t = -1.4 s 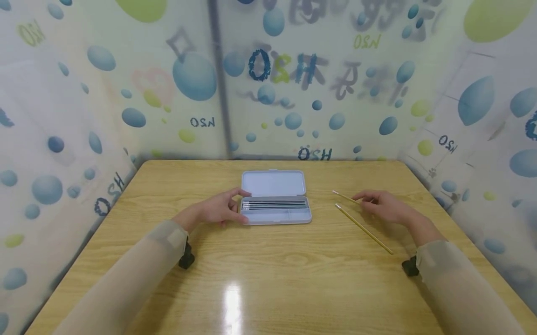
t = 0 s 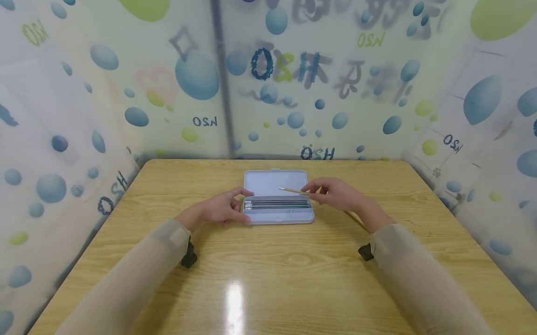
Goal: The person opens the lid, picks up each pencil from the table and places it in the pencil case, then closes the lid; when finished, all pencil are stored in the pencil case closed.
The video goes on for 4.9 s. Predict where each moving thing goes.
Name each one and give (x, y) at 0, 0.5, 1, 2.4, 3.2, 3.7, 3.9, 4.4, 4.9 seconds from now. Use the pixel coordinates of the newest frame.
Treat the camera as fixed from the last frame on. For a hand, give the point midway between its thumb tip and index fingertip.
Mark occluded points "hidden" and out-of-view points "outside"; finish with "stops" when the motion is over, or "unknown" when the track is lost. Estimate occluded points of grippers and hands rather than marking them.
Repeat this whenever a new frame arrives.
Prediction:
yellow pencil: (310, 194) (286, 198) (279, 201) stops
right hand: (302, 194) (282, 199) (272, 201) (299, 203) (350, 214) (351, 219) (350, 220) (348, 221) (346, 219)

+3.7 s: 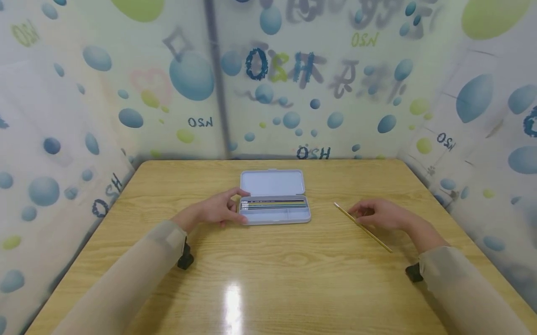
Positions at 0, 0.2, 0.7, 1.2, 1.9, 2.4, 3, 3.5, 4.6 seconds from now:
yellow pencil: (363, 227) (362, 227) (362, 228) (355, 220) (337, 202) (319, 197) (283, 198) (276, 203) (272, 206)
right hand: (347, 218) (346, 218) (344, 219) (342, 218) (329, 202) (312, 198) (285, 200) (276, 204) (276, 205)

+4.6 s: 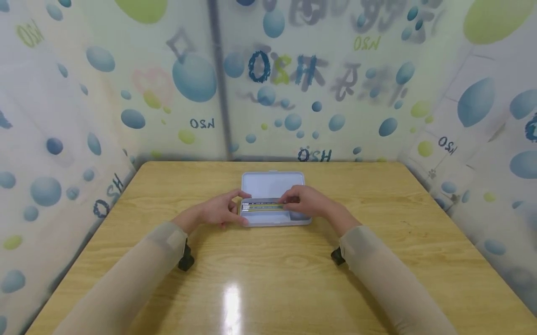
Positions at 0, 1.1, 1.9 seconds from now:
left hand: (245, 209) (237, 180) (239, 176)
right hand: (277, 206) (302, 181) (298, 178)

